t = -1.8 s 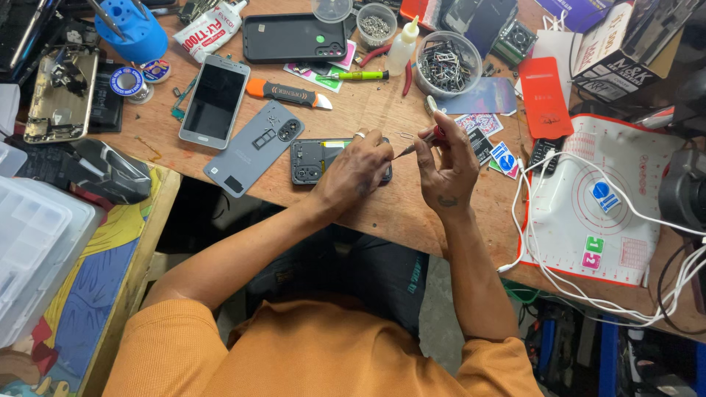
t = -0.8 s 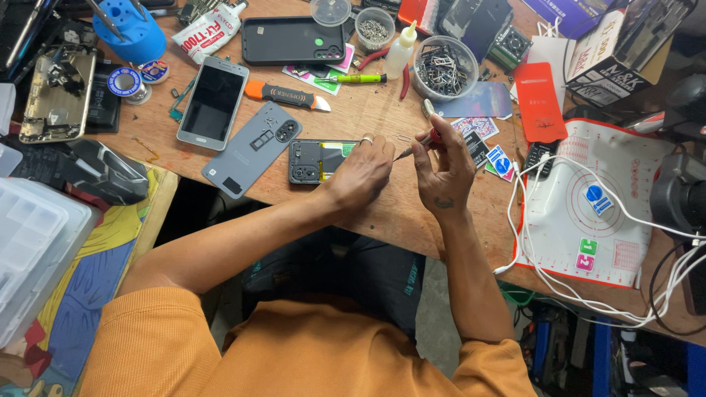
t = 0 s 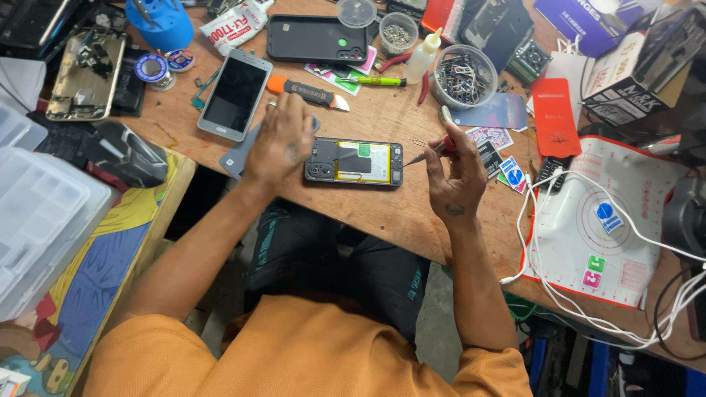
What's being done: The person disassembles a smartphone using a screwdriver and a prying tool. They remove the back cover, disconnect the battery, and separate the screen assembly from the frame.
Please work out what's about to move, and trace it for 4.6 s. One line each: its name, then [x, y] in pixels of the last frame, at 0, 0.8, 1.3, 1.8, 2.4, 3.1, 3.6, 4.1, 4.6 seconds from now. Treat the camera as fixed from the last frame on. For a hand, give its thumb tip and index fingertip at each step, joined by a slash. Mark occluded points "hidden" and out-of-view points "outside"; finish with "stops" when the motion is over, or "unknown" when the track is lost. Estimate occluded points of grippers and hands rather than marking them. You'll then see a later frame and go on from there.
left hand: [307, 118]/[300, 117] [375, 168]/[366, 134] [402, 194]/[396, 144] [399, 190]/[399, 147] [401, 187]/[398, 153] [391, 146]/[393, 145] [404, 183]/[400, 161] stops
right hand: [427, 151]/[449, 123] [429, 146]/[454, 118] [419, 147]/[440, 121] [407, 147]/[424, 122] [416, 148]/[428, 122] [418, 149]/[436, 123] [405, 162]/[423, 135] [422, 151]/[434, 125] [407, 162]/[430, 131]

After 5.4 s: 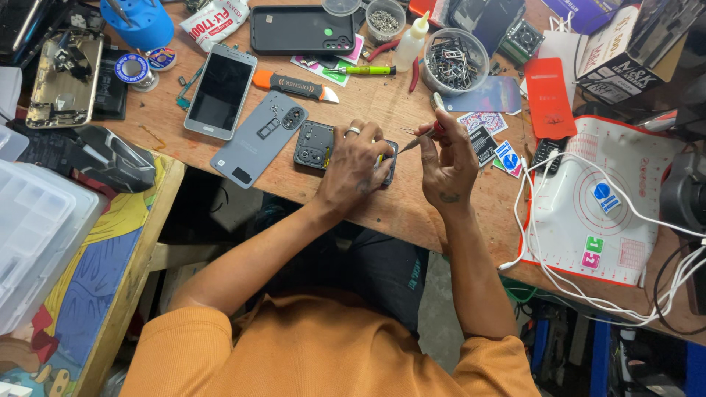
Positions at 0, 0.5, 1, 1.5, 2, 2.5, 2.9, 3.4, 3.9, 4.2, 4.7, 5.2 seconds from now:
left hand: [391, 165]/[391, 155] [389, 160]/[392, 153] [389, 164]/[391, 152] [317, 118]/[314, 119] [268, 110]/[262, 111] [376, 146]/[380, 133] [382, 157]/[389, 141] stops
right hand: [420, 139]/[438, 111] [416, 140]/[431, 113] [417, 140]/[430, 112] [416, 139]/[430, 111] [415, 137]/[428, 111] [412, 138]/[435, 107] [410, 140]/[432, 110] [397, 143]/[410, 119] [397, 146]/[414, 118] [408, 142]/[423, 113] [404, 145]/[419, 119] [410, 141]/[427, 110]

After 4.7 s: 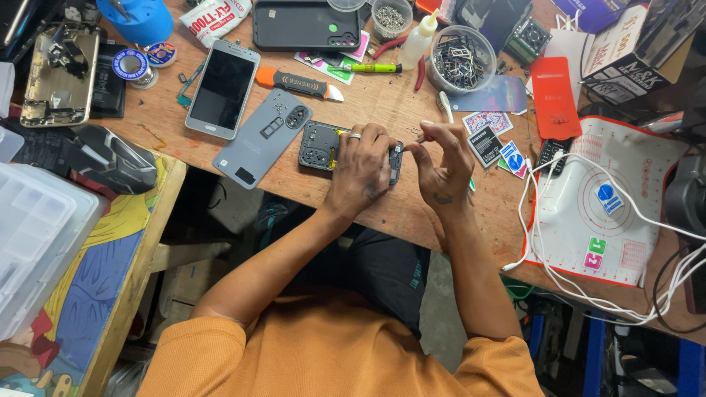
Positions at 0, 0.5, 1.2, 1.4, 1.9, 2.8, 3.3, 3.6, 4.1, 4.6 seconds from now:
left hand: [387, 155]/[393, 145] [387, 155]/[393, 144] [388, 155]/[394, 145] [388, 156]/[393, 145] [397, 159]/[396, 151] [390, 161]/[395, 151] [388, 168]/[395, 152] [391, 165]/[396, 152] [336, 125]/[335, 128] [274, 104]/[266, 103]
right hand: [409, 146]/[426, 120] [415, 142]/[434, 112] [414, 143]/[434, 111] [407, 148]/[432, 119] [419, 140]/[441, 113] stops

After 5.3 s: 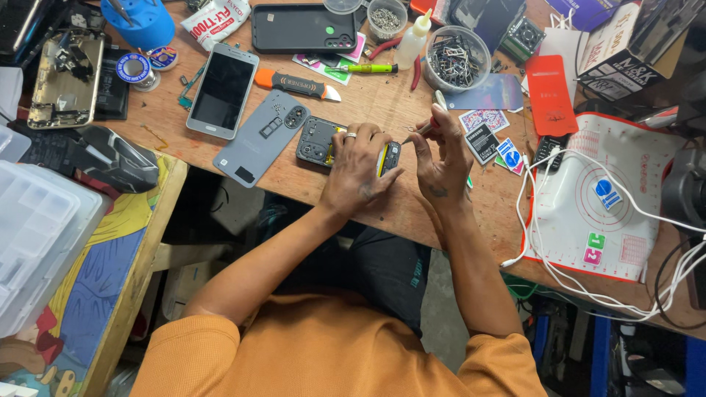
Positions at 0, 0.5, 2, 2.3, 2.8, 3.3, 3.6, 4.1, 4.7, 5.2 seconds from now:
red-handled precision screwdriver: [422, 130] [420, 129] [426, 133] [426, 134] [424, 134] [426, 134] [430, 135] [432, 133] [438, 135] [438, 135]
left hand: [403, 173]/[389, 140] [403, 173]/[391, 141] [399, 178]/[393, 145] [399, 178]/[392, 145] [400, 178]/[393, 146] [400, 178]/[394, 146] [399, 165]/[394, 146] [403, 152]/[397, 155] [400, 155]/[402, 147] [393, 156]/[398, 146]
right hand: [411, 138]/[434, 107] [405, 132]/[430, 103] [425, 138]/[434, 114] [421, 136]/[433, 111] [410, 146]/[431, 117] [413, 143]/[430, 114] [423, 139]/[443, 112] [423, 137]/[441, 110] [433, 134]/[454, 110] [430, 135]/[451, 110]

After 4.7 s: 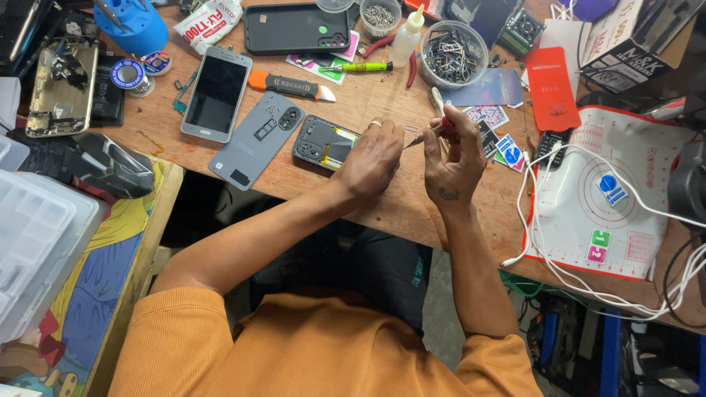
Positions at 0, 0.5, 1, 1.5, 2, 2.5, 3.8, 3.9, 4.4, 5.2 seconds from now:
red-handled precision screwdriver: [432, 132] [432, 132] [429, 133] [430, 133] [418, 131] [415, 132] [411, 136] [415, 138] [415, 134] [420, 134]
left hand: [395, 153]/[397, 146] [388, 155]/[393, 145] [283, 98]/[277, 97] [289, 107]/[287, 103] [399, 170]/[391, 145] [398, 171]/[387, 135] [397, 171]/[389, 149] [396, 163]/[390, 148] stops
right hand: [427, 131]/[447, 106] [424, 133]/[444, 107] [423, 133]/[443, 109] [423, 134]/[445, 108] [410, 136]/[429, 110] [402, 135]/[420, 109] [394, 151]/[412, 121] [402, 144]/[413, 121] [414, 143]/[423, 116] [413, 138]/[431, 108]

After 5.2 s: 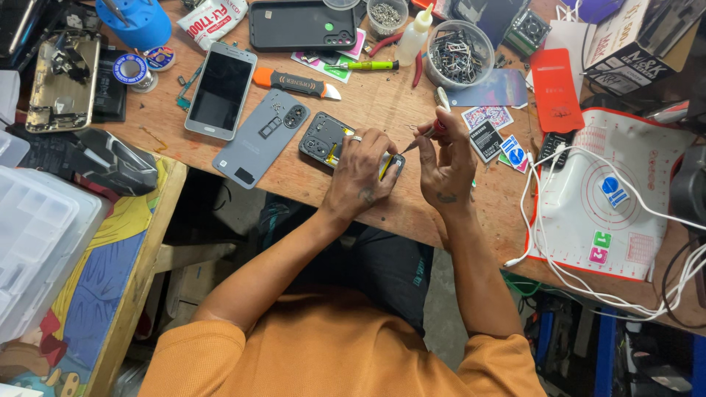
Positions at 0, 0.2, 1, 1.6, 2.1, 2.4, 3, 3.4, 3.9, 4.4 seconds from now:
red-handled precision screwdriver: [426, 136] [427, 137] [430, 134] [429, 135] [427, 133] [429, 134] [408, 132] [425, 122] [439, 126] [439, 126]
left hand: [398, 166]/[393, 152] [399, 163]/[394, 156] [390, 162]/[395, 151] [374, 158]/[379, 152] [270, 100]/[263, 97] [269, 100]/[268, 97] [356, 177]/[352, 169] [357, 187]/[352, 176] [350, 180]/[351, 172] [363, 199]/[378, 138]
right hand: [418, 139]/[437, 110] [418, 139]/[439, 111] [419, 139]/[437, 111] [419, 138]/[439, 110] [416, 137]/[435, 108] [416, 138]/[437, 108] [402, 134]/[403, 120] [421, 117]/[424, 111] [385, 134]/[386, 128] [417, 164]/[428, 175]

